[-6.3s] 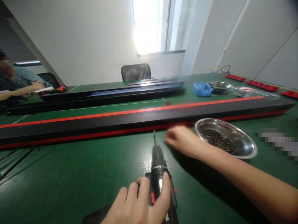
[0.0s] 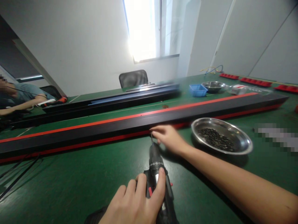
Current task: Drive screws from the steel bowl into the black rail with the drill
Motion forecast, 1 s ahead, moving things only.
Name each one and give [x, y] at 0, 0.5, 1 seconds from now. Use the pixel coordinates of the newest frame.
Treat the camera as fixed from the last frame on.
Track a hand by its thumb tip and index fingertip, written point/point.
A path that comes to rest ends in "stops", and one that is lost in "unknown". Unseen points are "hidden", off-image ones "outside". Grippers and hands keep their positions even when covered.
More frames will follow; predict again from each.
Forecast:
black cordless drill: [158, 182] [157, 179] [155, 176]
right hand: [154, 134]/[149, 131] [158, 136]/[149, 130] [158, 128]/[156, 132]

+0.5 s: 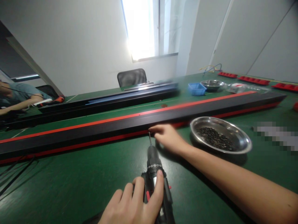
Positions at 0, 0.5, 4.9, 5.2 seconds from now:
black cordless drill: [155, 178] [154, 175] [157, 188] [157, 187]
right hand: [157, 135]/[148, 130] [156, 128]/[154, 132] [157, 134]/[158, 136] [160, 130]/[163, 133]

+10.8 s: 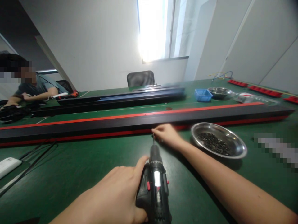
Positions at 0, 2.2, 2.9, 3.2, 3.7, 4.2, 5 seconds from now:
black cordless drill: [156, 182] [155, 172] [156, 185] [156, 184] [155, 184] [156, 184] [154, 173]
left hand: [143, 209]/[152, 168] [144, 196]/[138, 181] [141, 214]/[139, 191] [142, 214]/[139, 191] [141, 214]/[139, 191] [140, 214]/[138, 191] [144, 200]/[137, 179]

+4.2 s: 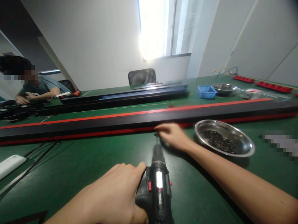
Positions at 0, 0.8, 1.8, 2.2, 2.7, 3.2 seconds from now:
black cordless drill: [158, 182] [156, 171] [157, 170] [157, 170] [156, 170] [157, 180]
left hand: [142, 212]/[140, 189] [146, 198]/[139, 177] [147, 199]/[140, 176] [148, 197]/[140, 176] [146, 197]/[139, 176] [143, 205]/[140, 184]
right hand: [161, 133]/[154, 129] [161, 133]/[159, 136] [206, 135]/[210, 137] [209, 130]/[211, 133] [167, 121]/[166, 124] [158, 127]/[156, 131]

